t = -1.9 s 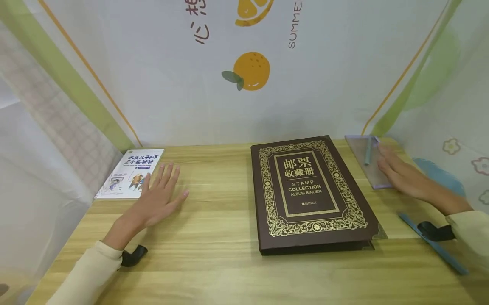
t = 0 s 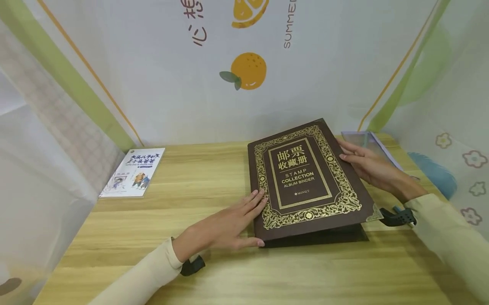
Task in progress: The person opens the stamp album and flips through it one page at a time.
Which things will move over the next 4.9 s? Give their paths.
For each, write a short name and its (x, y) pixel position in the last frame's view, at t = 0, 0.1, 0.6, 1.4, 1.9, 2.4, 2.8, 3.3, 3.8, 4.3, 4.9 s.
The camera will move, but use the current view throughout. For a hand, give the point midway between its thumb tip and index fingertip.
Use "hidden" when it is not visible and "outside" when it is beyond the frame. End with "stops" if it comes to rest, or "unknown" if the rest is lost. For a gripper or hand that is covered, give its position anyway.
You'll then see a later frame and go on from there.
brown stamp album binder: (307, 185) (306, 184) (300, 178) (290, 182) (284, 189) (276, 191) (273, 190) (256, 188) (250, 189) (249, 190) (247, 194)
left hand: (266, 221) (265, 221) (262, 212) (256, 179) (271, 133) (248, 137) (229, 140) (191, 150) (163, 165) (148, 180) (141, 200)
right hand: (339, 146) (338, 143) (322, 122) (280, 108) (263, 107) (288, 187) (299, 218) (300, 221) stops

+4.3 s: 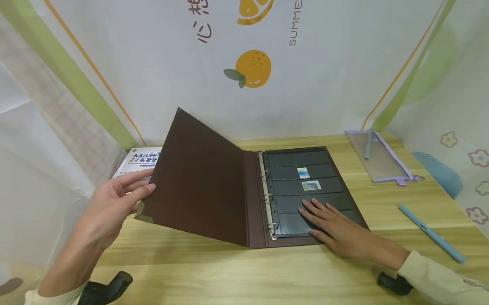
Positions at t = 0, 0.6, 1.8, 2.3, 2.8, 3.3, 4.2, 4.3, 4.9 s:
left hand: (153, 179) (145, 198) (154, 220) (158, 226) (209, 215) (229, 220) unknown

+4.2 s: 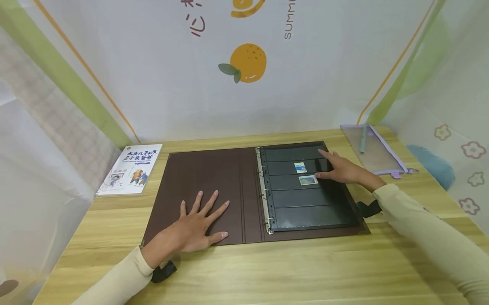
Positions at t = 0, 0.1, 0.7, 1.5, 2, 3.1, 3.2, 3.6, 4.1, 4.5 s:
right hand: (317, 162) (317, 160) (324, 140) (346, 168) (341, 150) (322, 132) (318, 131) (308, 128) (288, 128) (264, 128)

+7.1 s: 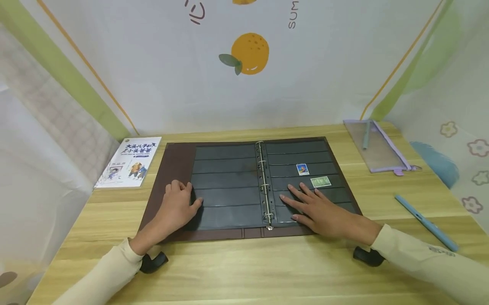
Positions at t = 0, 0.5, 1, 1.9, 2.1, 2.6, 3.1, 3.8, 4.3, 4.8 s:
left hand: (195, 192) (231, 205) (243, 209) unknown
right hand: (287, 208) (287, 207) (288, 208) (319, 161) (319, 156) (329, 141) (334, 140) (339, 139) (326, 124) unknown

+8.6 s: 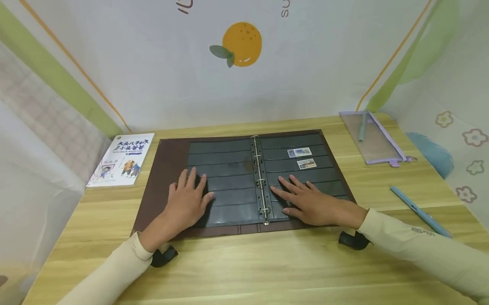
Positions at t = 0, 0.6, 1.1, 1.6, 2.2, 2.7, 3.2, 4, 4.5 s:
left hand: (209, 186) (242, 199) (242, 199) unknown
right hand: (278, 199) (315, 158) (317, 155) (321, 145) (326, 128) (337, 147) (336, 135) (322, 118) unknown

